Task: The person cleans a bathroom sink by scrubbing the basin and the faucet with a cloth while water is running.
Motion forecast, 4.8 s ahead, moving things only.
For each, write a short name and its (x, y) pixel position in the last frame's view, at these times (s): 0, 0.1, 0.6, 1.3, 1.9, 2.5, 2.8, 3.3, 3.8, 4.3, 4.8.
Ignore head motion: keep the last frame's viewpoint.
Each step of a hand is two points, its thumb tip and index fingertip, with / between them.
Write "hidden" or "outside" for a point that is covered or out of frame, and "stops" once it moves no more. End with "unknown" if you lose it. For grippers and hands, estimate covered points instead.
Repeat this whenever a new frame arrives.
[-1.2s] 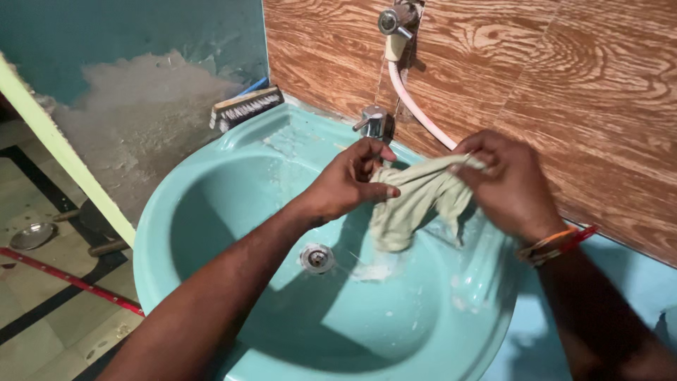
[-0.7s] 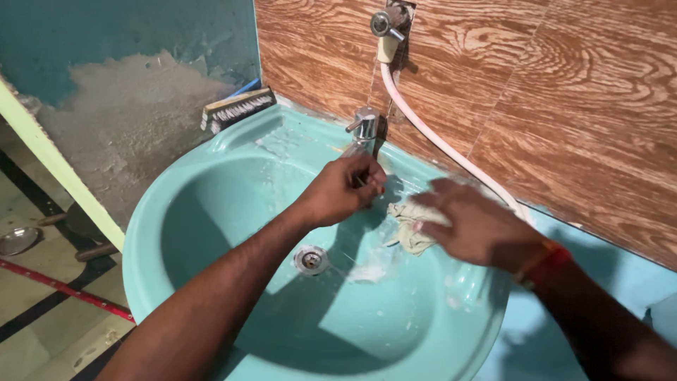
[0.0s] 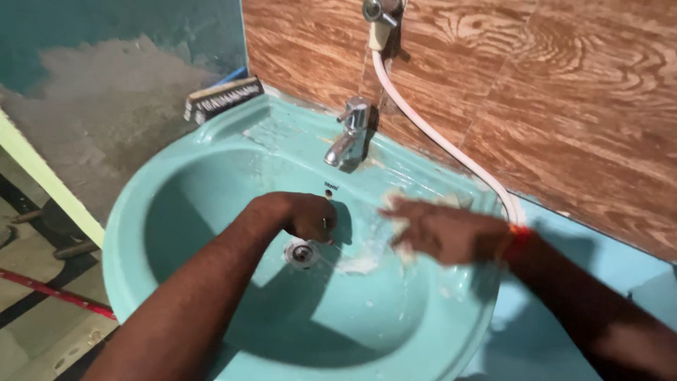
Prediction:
pale green cloth: (402, 224) (393, 208) (433, 221) (412, 240) (420, 220) (381, 145) (409, 166) (399, 154) (374, 149) (370, 160) (381, 163)
left hand: (327, 245)/(323, 233) (327, 244)/(321, 236) (331, 244)/(321, 236) (326, 245)/(315, 235) (326, 247)/(310, 243) (329, 251)/(327, 240) (325, 250)/(324, 239) (326, 253)/(324, 243) (319, 246)/(320, 232) (317, 245)/(317, 230) (318, 249)/(316, 240)
right hand: (403, 245)/(393, 248) (401, 211)/(378, 193) (439, 236)/(415, 211) (409, 273)/(403, 274) (432, 227)/(406, 209) (400, 153)/(393, 144) (421, 156)/(428, 154) (415, 158)/(427, 160) (396, 157)/(392, 149) (384, 167)/(384, 162) (406, 176)/(403, 173)

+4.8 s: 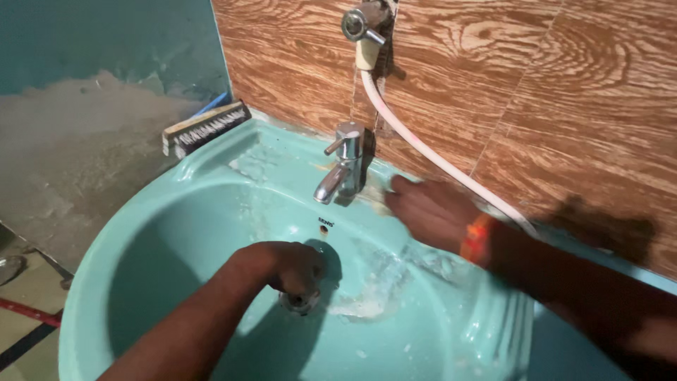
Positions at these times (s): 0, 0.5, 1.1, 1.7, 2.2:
pale green cloth: (379, 198) (425, 225) (332, 228) (317, 216) (357, 209)
left hand: (313, 297)/(312, 283) (318, 297)/(319, 278) (318, 298)/(322, 278) (299, 286)/(284, 284) (321, 273)/(300, 274)
right hand: (408, 212)/(404, 208) (444, 236)/(438, 224) (368, 231)/(328, 217) (358, 215)/(322, 203) (384, 225)/(363, 209)

